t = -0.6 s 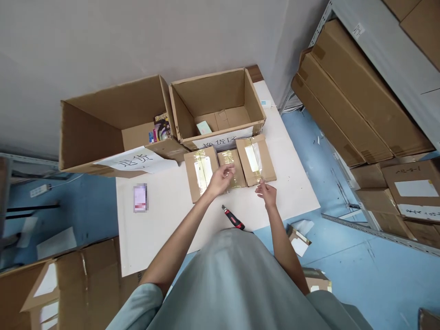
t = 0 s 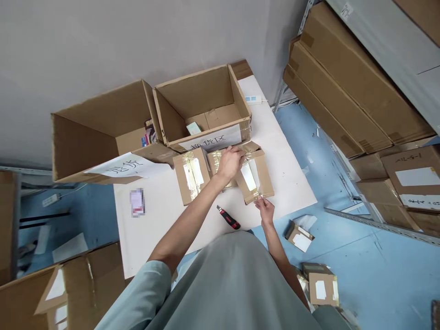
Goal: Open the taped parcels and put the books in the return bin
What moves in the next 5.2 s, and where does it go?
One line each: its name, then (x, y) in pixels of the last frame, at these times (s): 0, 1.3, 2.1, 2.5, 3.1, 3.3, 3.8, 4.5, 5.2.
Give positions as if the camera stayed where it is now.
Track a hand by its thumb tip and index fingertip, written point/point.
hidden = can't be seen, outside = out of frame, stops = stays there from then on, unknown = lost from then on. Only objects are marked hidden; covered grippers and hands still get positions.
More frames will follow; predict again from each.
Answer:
long taped cardboard parcel: (252, 174) (176, 237) (180, 230) (176, 230) (177, 227) (169, 234) (169, 237) (177, 231) (177, 232)
left hand: (244, 157)/(247, 158) (138, 255)/(146, 248) (150, 264)/(153, 250) (144, 252)/(155, 248) (159, 264)/(159, 253) (145, 267)/(145, 255) (144, 266)/(145, 251) (157, 264)/(159, 250) (150, 256)/(151, 248)
right hand: (260, 195)/(257, 201) (184, 241)/(194, 241) (192, 246)/(196, 238) (191, 237)/(199, 228) (195, 246)/(200, 232) (186, 245)/(195, 225) (182, 246)/(190, 225) (189, 247)/(195, 230) (190, 237)/(200, 227)

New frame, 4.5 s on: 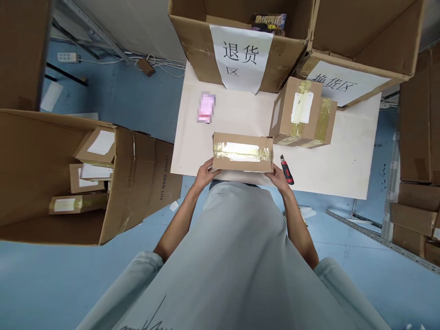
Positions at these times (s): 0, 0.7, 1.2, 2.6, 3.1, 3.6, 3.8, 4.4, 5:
long taped cardboard parcel: (243, 153) (242, 154) (260, 153) (233, 151) (242, 154) (237, 152) (236, 153) (236, 147) (236, 147)
tall taped parcel with white labels: (297, 111) (297, 111) (297, 111) (297, 111) (297, 111) (297, 111) (297, 111) (297, 112) (319, 113)
small parcel with yellow tape: (326, 123) (326, 123) (326, 123) (326, 123) (326, 123) (326, 123) (326, 123) (324, 119) (351, 119)
left hand: (223, 169)/(220, 160) (216, 159)/(213, 154) (255, 173)/(256, 162) (209, 159)/(204, 156) (221, 138)/(210, 129) (212, 158)/(207, 152) (214, 153)/(206, 142) (283, 129)/(282, 116) (296, 130)/(296, 121)
right hand: (261, 170)/(262, 161) (266, 163)/(268, 161) (286, 167)/(285, 167) (252, 162)/(255, 160) (264, 145)/(267, 148) (264, 163)/(264, 168) (272, 158)/(270, 162) (316, 134)/(321, 137) (322, 147)/(323, 151)

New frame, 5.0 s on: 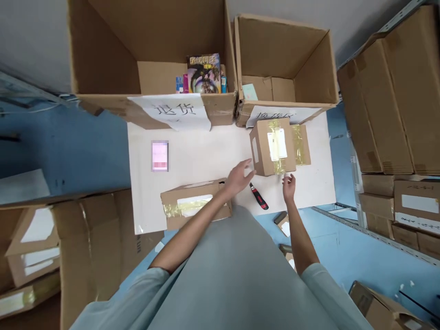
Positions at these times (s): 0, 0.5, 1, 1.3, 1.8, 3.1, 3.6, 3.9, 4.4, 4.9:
long taped cardboard parcel: (196, 204) (200, 203) (216, 202) (217, 202) (217, 200) (218, 199) (217, 200) (225, 201) (222, 201) (211, 201)
red and black utility knife: (258, 196) (254, 194) (248, 201) (212, 211) (196, 211) (208, 209) (209, 210) (231, 207) (234, 206) (243, 204)
left hand: (253, 171)/(253, 160) (171, 212)/(165, 203) (189, 214)/(190, 204) (189, 214)/(190, 203) (190, 213)/(191, 202) (189, 213)/(190, 202) (189, 213)/(190, 202) (195, 213)/(197, 203) (200, 204)/(196, 201) (188, 203)/(185, 202)
right hand: (285, 173)/(288, 171) (251, 198)/(253, 192) (242, 198)/(245, 193) (209, 214)/(210, 205) (196, 216)/(202, 207) (211, 212)/(212, 205) (213, 210)/(212, 207) (239, 208)/(236, 205) (242, 208)/(233, 201) (252, 206)/(246, 202)

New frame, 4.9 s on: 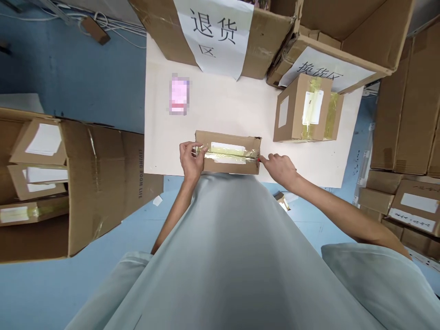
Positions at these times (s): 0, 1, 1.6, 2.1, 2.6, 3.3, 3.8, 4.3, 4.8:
red and black utility knife: (261, 159) (262, 169) (260, 168) (259, 176) (259, 173) (261, 163) (255, 172) (210, 171) (205, 168)
left hand: (205, 147)/(202, 145) (252, 159)/(258, 155) (248, 158)/(258, 154) (249, 158)/(258, 152) (247, 164)/(249, 158) (248, 162)/(251, 157) (208, 148)/(210, 139) (209, 149)/(207, 143) (207, 149)/(208, 144)
right hand: (271, 162)/(264, 160) (262, 170)/(264, 159) (263, 173)/(261, 170) (261, 180)/(259, 178) (262, 178)/(260, 175) (263, 172)/(263, 166) (253, 176)/(252, 164) (209, 173)/(210, 162) (205, 174)/(209, 161)

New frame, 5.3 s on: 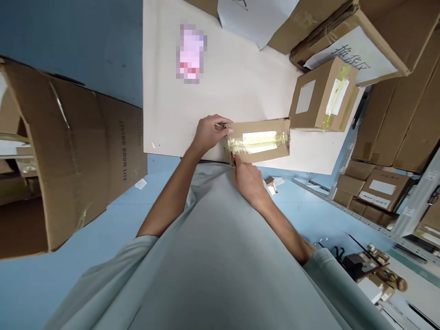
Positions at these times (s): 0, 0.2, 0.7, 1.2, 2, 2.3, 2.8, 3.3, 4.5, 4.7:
long taped cardboard parcel: (258, 141) (258, 141) (257, 141) (260, 136) (266, 134) (255, 136) (252, 134) (267, 129) (256, 130) (268, 129)
red and black utility knife: (234, 161) (239, 163) (268, 157) (290, 153) (295, 159) (286, 152) (283, 143) (292, 138) (282, 139) (297, 132)
left hand: (230, 131)/(232, 125) (230, 131)/(232, 124) (229, 130)/(228, 122) (247, 136)/(237, 109) (282, 145)/(277, 115) (258, 142)/(248, 117) (260, 149)/(257, 120) (255, 136)/(233, 106) (232, 128)/(229, 112) (245, 132)/(238, 124)
right hand: (238, 171)/(236, 160) (243, 171)/(241, 158) (242, 165)/(234, 160) (288, 150)/(285, 151) (296, 149)/(289, 156) (285, 143)/(281, 149) (283, 135)/(275, 140) (292, 139)/(283, 141) (281, 132)/(278, 140) (295, 130)/(291, 132)

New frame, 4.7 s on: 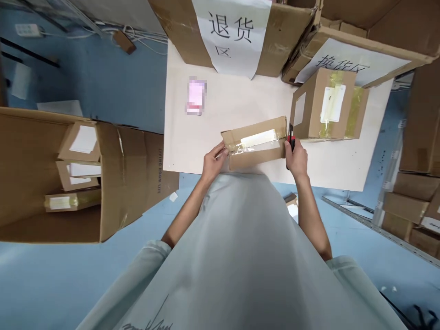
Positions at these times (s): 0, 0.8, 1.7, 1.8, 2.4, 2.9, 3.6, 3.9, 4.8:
long taped cardboard parcel: (256, 144) (258, 141) (258, 141) (258, 141) (258, 141) (257, 141) (260, 140) (266, 135) (254, 145)
red and black utility knife: (291, 144) (239, 158) (231, 154) (231, 154) (246, 148) (244, 146) (256, 145) (269, 142) (258, 148)
left hand: (229, 149)/(228, 143) (229, 146)/(226, 128) (227, 148)/(226, 130) (227, 147)/(226, 130) (229, 137)/(230, 130) (227, 133)/(227, 130) (228, 134)/(233, 133) (235, 136)/(241, 135) (236, 133)/(237, 128)
right hand: (287, 142)/(286, 145) (236, 159)/(238, 148) (237, 165)/(235, 160) (239, 165)/(235, 161) (258, 149)/(249, 148) (245, 149)/(245, 152) (259, 145)/(258, 151) (275, 142)/(273, 143) (263, 147)/(259, 148)

